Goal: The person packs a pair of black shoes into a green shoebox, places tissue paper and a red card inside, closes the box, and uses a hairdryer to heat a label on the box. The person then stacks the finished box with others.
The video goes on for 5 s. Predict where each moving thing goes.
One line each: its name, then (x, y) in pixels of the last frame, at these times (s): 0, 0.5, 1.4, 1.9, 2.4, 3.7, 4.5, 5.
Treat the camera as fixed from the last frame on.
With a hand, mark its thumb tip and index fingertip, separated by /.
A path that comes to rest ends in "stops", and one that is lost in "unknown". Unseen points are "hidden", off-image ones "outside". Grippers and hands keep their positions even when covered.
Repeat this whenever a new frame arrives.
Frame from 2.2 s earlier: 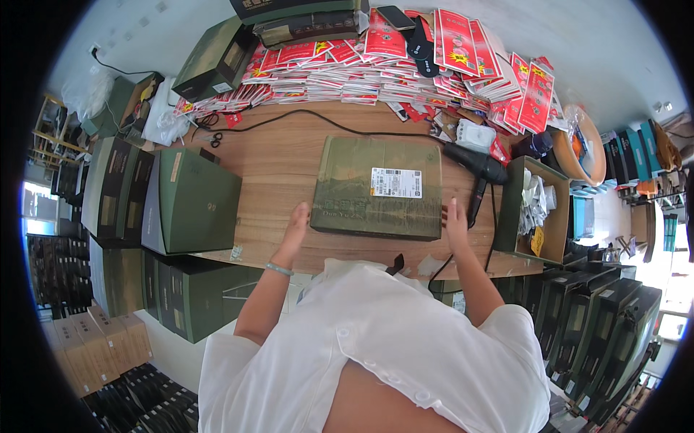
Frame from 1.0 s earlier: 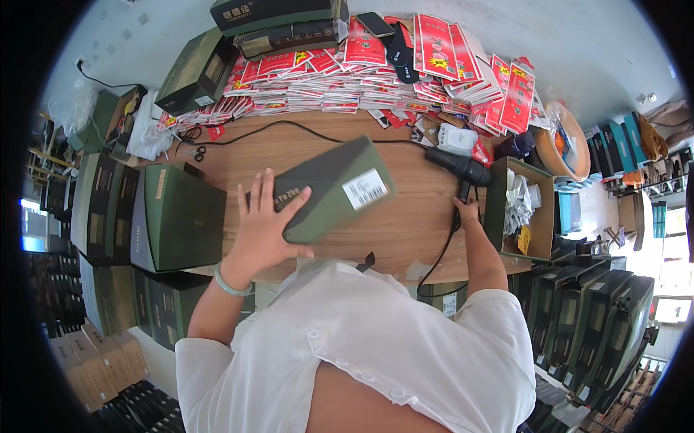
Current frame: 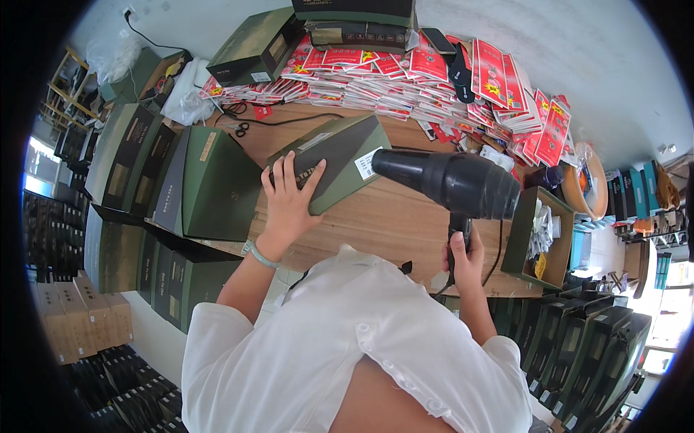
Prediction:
black hairdryer: (455, 184) (433, 191) (433, 205) (434, 197) (435, 192) (428, 197) (440, 181) (438, 180)
right hand: (453, 231)/(453, 225) (425, 238)/(442, 222) (422, 251)/(440, 234) (424, 248)/(441, 234) (420, 240)/(435, 226) (420, 247)/(435, 229) (428, 231)/(444, 218) (425, 230)/(442, 215)

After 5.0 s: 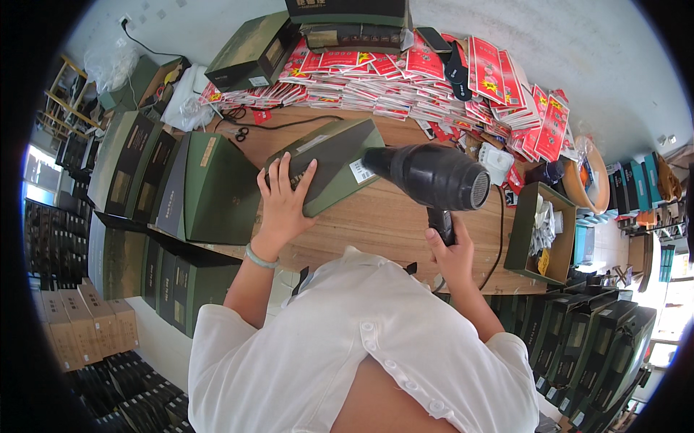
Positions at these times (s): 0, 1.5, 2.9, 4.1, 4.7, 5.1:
green shoebox with shipping label: (325, 165) (325, 162) (323, 160) (339, 216) (336, 223) (335, 227)
black hairdryer: (436, 179) (433, 195) (420, 174) (469, 189) (461, 198) (461, 198)
white barcode label: (361, 170) (361, 170) hidden (379, 211) (379, 219) (379, 222)
left hand: (313, 216)/(315, 163) (311, 210)/(317, 160) (309, 209)/(315, 159) (313, 274)/(320, 217) (326, 273)/(329, 219) (328, 274)/(331, 221)
right hand: (424, 229)/(442, 214) (422, 245)/(438, 230) (412, 228)/(430, 211) (472, 206)/(463, 217) (396, 203)/(398, 194) (401, 205)/(399, 202)

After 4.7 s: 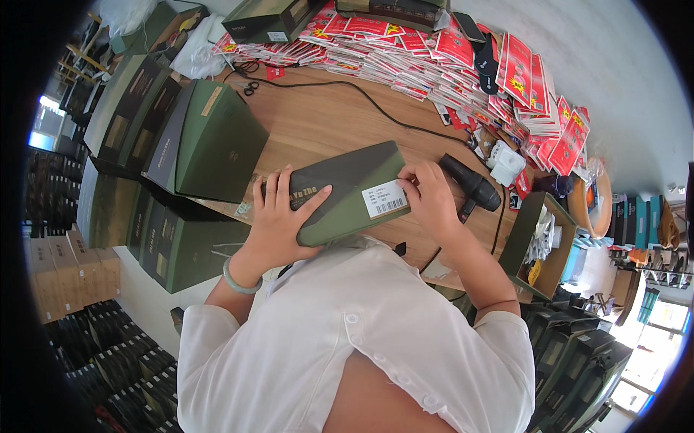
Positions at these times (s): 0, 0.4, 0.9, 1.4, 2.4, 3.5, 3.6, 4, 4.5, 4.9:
green shoebox with shipping label: (336, 195) (335, 198) (335, 199) (336, 198) (334, 196) (346, 175) (361, 161) (376, 125) stops
white barcode label: (384, 198) (386, 200) (385, 201) (386, 200) (383, 198) (429, 201) (431, 197) (434, 191) (367, 174) (324, 191)
green and black shoebox: (206, 141) (206, 141) (206, 141) (206, 141) (206, 141) (206, 141) (206, 141) (206, 141) (222, 142) (283, 197)
left hand: (317, 245)/(330, 189) (319, 247)/(331, 192) (320, 247)/(332, 193) (322, 245)/(334, 193) (320, 244)/(330, 190) (328, 224)/(335, 169) (345, 207)/(348, 151) (269, 115)/(233, 78) (208, 172)/(189, 117) (258, 243)/(260, 181)
right hand: (403, 184)/(406, 175) (408, 187)/(407, 184) (405, 192)/(403, 183) (403, 187)/(405, 181) (399, 193)/(402, 188) (428, 199)/(439, 192) (423, 200)/(441, 189) (414, 198)/(440, 183) (347, 187)/(374, 168) (312, 200)/(333, 177)

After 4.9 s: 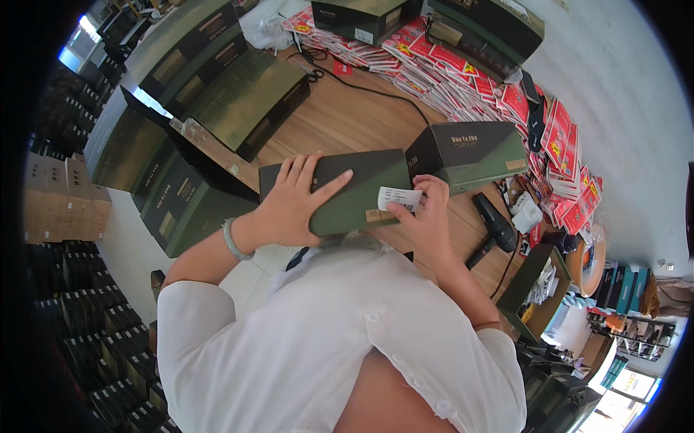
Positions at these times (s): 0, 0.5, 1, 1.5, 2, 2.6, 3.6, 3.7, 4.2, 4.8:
green shoebox with shipping label: (466, 156) (466, 156) (466, 156) (466, 156) (466, 156) (466, 156) (475, 188) (473, 210) (463, 183) (457, 166)
white barcode label: (399, 199) (396, 214) (394, 213) (398, 208) (393, 212) (397, 214) (398, 218) (396, 221) (396, 214) (400, 210)
green and black shoebox: (336, 193) (343, 199) (341, 197) (343, 196) (343, 195) (347, 200) (346, 204) (343, 207) (349, 199) (346, 202)
left hand: (318, 232)/(349, 172) (330, 239)/(361, 184) (352, 247)/(390, 226) (382, 244)/(419, 214) (363, 243)/(384, 197) (341, 249)/(361, 227) (280, 209)/(264, 181) (269, 214)/(250, 190) (270, 203)/(270, 195) (274, 278)/(270, 266)
right hand: (389, 205)/(414, 189) (391, 221)/(413, 204) (401, 212)/(411, 199) (416, 193)/(413, 197) (404, 204)/(415, 198) (393, 230)/(414, 195) (469, 195)/(479, 176) (477, 238)/(495, 223) (492, 240)/(485, 238) (471, 198)/(468, 196)

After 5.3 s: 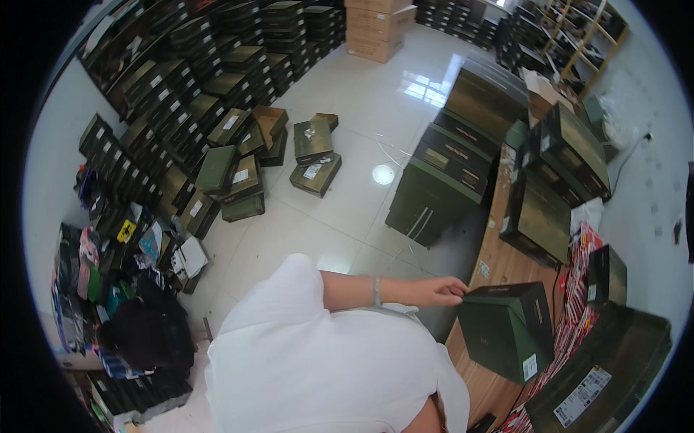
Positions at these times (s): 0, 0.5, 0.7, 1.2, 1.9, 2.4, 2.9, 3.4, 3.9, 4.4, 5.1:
green shoebox with shipping label: (596, 373) (483, 208) (439, 191) (403, 183) (266, 141) (277, 131) stops
white barcode label: (529, 367) (529, 367) (529, 367) (529, 367) (529, 367) (529, 367) (528, 365) (480, 391) hidden hidden hidden
green and black shoebox: (506, 329) (506, 329) (506, 329) (506, 329) (506, 329) (506, 329) (516, 330) (476, 348) (437, 284) (357, 125) (342, 69)
left hand: (457, 302)/(465, 290) (419, 236)/(407, 186) (392, 210)/(384, 194) (346, 185)/(355, 185) (298, 147)/(297, 156) (417, 249)/(418, 250) (513, 271)/(501, 275) (474, 301)/(468, 325) (417, 243)/(427, 258) (317, 117)/(340, 131) (324, 62)/(326, 76)
right hand: (552, 413)/(552, 420) (519, 279)/(522, 277) (485, 240)/(493, 235) (469, 221)/(466, 219) (465, 274)/(467, 275) (519, 360)/(516, 358) (530, 388)/(519, 372) (509, 402)/(493, 383) (484, 322)/(472, 310) (409, 131)/(410, 134) (394, 68)/(384, 78)

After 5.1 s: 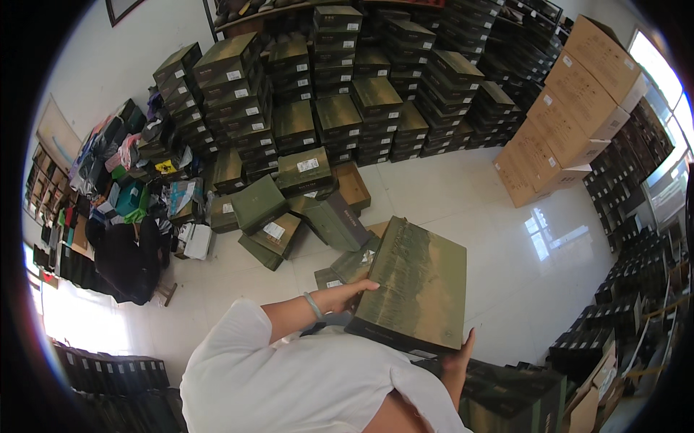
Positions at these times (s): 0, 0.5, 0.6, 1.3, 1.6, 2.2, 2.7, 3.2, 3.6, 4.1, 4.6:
green and black shoebox: (412, 287) (452, 193) (450, 177) (402, 157) (362, 134) (338, 108) (335, 106) (337, 111) (337, 111) (334, 109) (332, 113)
left hand: (380, 286)/(381, 284) (433, 200)/(417, 207) (435, 189)/(411, 202) (403, 177)/(386, 197) (370, 165)/(361, 179) (458, 246)/(458, 253) (419, 212)/(418, 216) (436, 214)/(438, 217) (422, 208)/(424, 211) (418, 205)/(419, 208) (421, 211)/(421, 213)
right hand: (473, 329)/(454, 321) (501, 234)/(475, 245) (499, 210)/(472, 223) (431, 154)/(426, 173) (393, 126)/(387, 144) (354, 111)/(354, 122) (348, 107)/(346, 119) (394, 165)/(393, 167) (390, 160)/(390, 162) (346, 117)/(349, 103) (350, 110)/(358, 122)

